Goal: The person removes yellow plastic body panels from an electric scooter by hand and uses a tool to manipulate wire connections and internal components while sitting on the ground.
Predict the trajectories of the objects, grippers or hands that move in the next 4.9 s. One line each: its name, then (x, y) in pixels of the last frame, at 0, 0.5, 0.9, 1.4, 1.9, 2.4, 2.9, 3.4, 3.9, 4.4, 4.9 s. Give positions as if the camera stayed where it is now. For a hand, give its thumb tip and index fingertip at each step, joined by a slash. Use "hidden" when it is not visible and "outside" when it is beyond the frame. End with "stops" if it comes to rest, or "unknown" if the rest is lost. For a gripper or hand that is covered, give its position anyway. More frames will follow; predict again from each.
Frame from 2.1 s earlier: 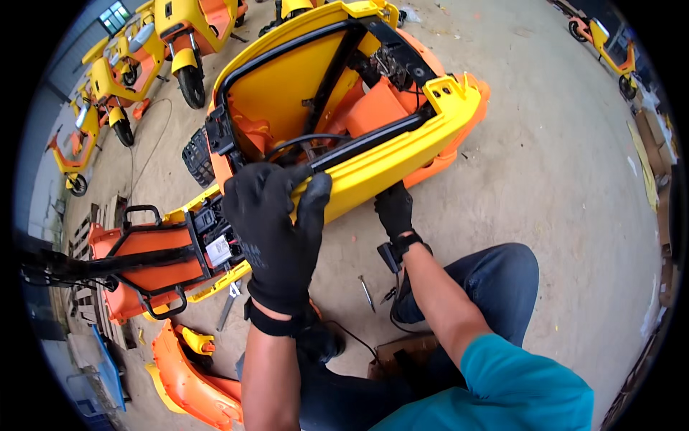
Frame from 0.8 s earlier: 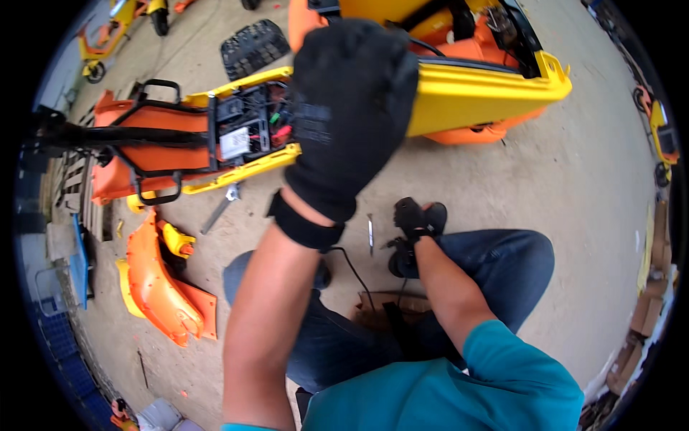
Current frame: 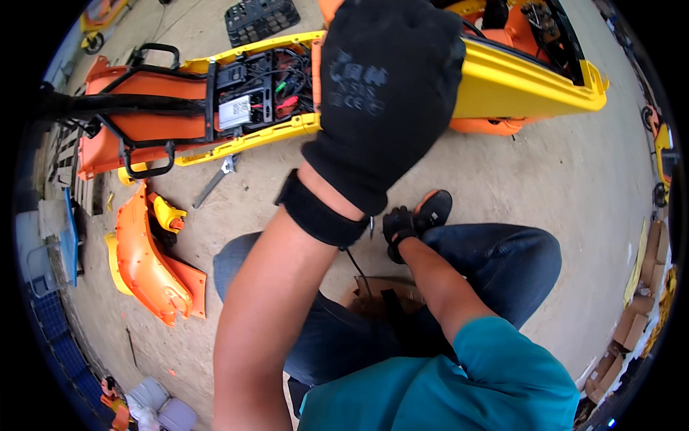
left hand: (452, 51)/(452, 32) (458, 57)/(454, 34) (457, 61)/(458, 34) (458, 69)/(456, 34) (451, 74)/(473, 34) (434, 51)/(422, 31) (539, 66)/(510, 57) (509, 98)/(505, 66) (473, 119)/(443, 86) (533, 97)/(519, 96) (535, 56)/(528, 55)
right hand: (390, 221)/(390, 221) (390, 223)/(394, 223) (386, 219)/(391, 217) (372, 216)/(374, 210) (469, 149)/(478, 147) (462, 155)/(468, 152) (375, 205)/(376, 193) (408, 225)/(405, 219) (558, 269)/(553, 268) (543, 389)/(545, 386) (647, 224)/(646, 222)

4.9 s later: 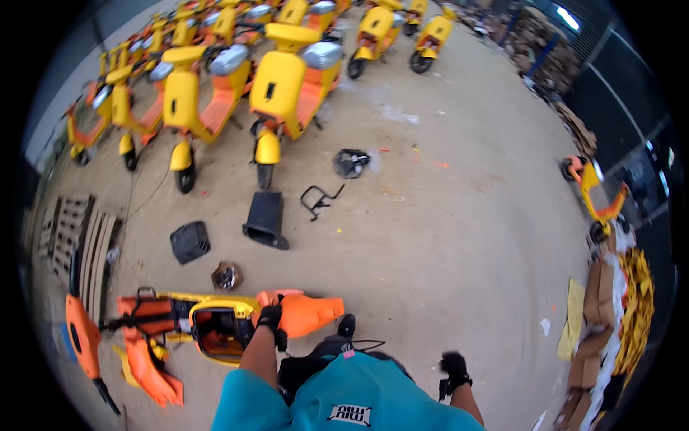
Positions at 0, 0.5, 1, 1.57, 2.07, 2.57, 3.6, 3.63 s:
left hand: (275, 315)/(275, 312) (289, 234)/(285, 227) (302, 174)/(292, 166) (214, 231)/(204, 238) (237, 304)/(239, 317) (227, 293)/(237, 310) (222, 312)/(231, 312) (222, 311)/(231, 310)
right hand: (435, 363)/(434, 362) (397, 221)/(395, 223) (331, 192)/(322, 199) (282, 175)/(271, 176) (302, 157)/(303, 158) (197, 170)/(201, 171) (149, 208)/(152, 204) (149, 210)/(151, 205)

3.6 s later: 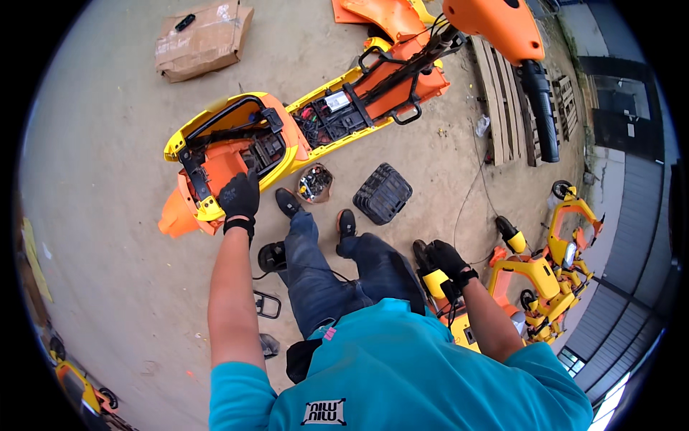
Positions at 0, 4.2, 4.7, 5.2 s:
long yellow scooter side panel: (282, 168) (253, 179) (256, 170) (258, 161)
black plastic seat bucket: (273, 258) (342, 246) (343, 236) (343, 236)
left hand: (253, 175)/(244, 183) (196, 199)/(196, 191) unknown
right hand: (427, 249)/(428, 254) (364, 251)/(360, 245) (346, 148)/(344, 138) (344, 142)/(342, 134)

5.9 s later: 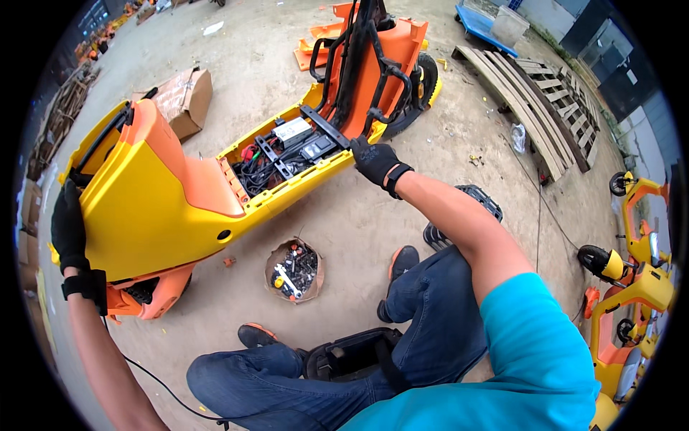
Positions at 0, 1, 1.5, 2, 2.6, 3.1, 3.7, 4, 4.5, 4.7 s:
long yellow scooter side panel: (167, 228) (172, 228) (171, 226) (246, 207) (291, 188) (280, 196) (282, 186) (271, 189) (245, 193) (226, 198)
left hand: (70, 189)/(70, 187) (63, 197)/(62, 186) (76, 167)/(72, 150) (384, 151)/(369, 145) (378, 145)/(362, 149) (380, 145)/(362, 150) (376, 141)/(361, 147) (369, 149)/(359, 144) (370, 155)/(368, 147) (374, 158)/(372, 151)
right hand: (359, 160)/(356, 146) (361, 154)/(360, 152) (393, 127)/(397, 131) (385, 116)/(386, 115) (382, 116)/(384, 111) (381, 112)/(384, 109) (384, 114)/(385, 120) (372, 123)/(377, 133) (375, 126)/(374, 136) (381, 126)/(380, 135)

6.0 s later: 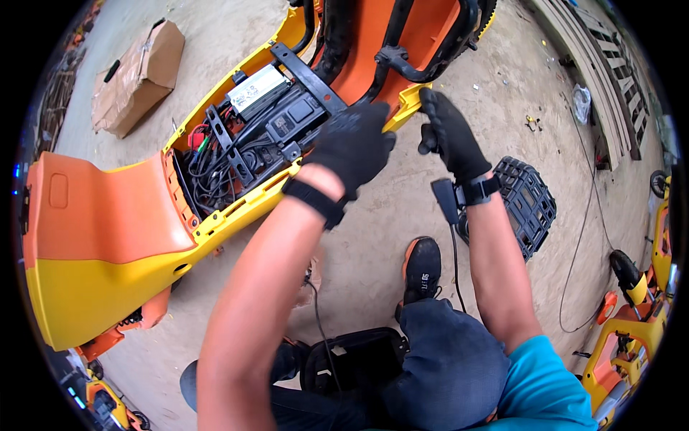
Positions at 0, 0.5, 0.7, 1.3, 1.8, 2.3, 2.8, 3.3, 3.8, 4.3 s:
long yellow scooter side panel: (145, 278) (146, 278) (146, 278) (147, 276) (125, 280) (126, 264) (125, 260) (131, 269) (119, 262) (119, 247)
small black hand tool: hidden hidden hidden hidden hidden hidden hidden (292, 172) (299, 205) (304, 228)
left hand: (388, 137)/(380, 112) (354, 165)/(339, 153) (354, 166)/(339, 152) (363, 214)/(366, 175) (249, 216)/(235, 201) (258, 210)/(242, 197) (260, 208)/(247, 199) (248, 207)/(240, 190) (197, 229)/(197, 214) (210, 237)/(201, 219)
right hand: (427, 97)/(419, 110) (423, 117)/(412, 123) (424, 116)/(413, 126) (429, 128)/(413, 122) (305, 185)/(300, 157) (309, 190)/(312, 161) (318, 188)/(308, 158) (318, 191)/(321, 182) unknown

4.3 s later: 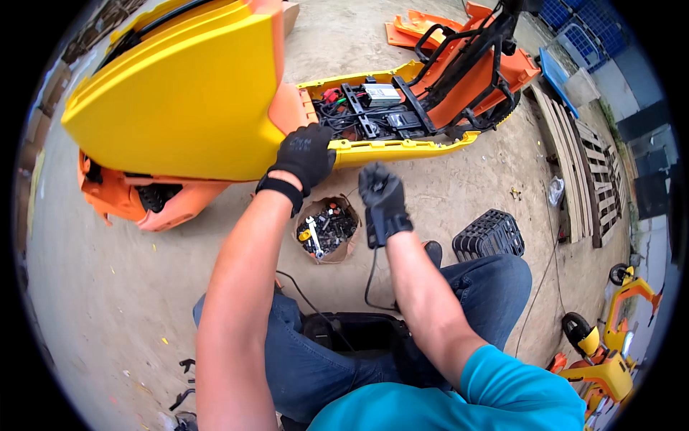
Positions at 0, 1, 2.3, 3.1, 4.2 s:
long yellow scooter side panel: (221, 119) (229, 144) (210, 141) (211, 143) (222, 142)
small black hand tool: (378, 185) (360, 175) (361, 177) (360, 177) (355, 177)
left hand: (326, 154)/(324, 140) (333, 160)/(334, 143) stops
right hand: (374, 164)/(374, 168) (379, 165)/(366, 153) (385, 164)/(366, 153) (383, 163)/(364, 152) (377, 164)/(360, 154)

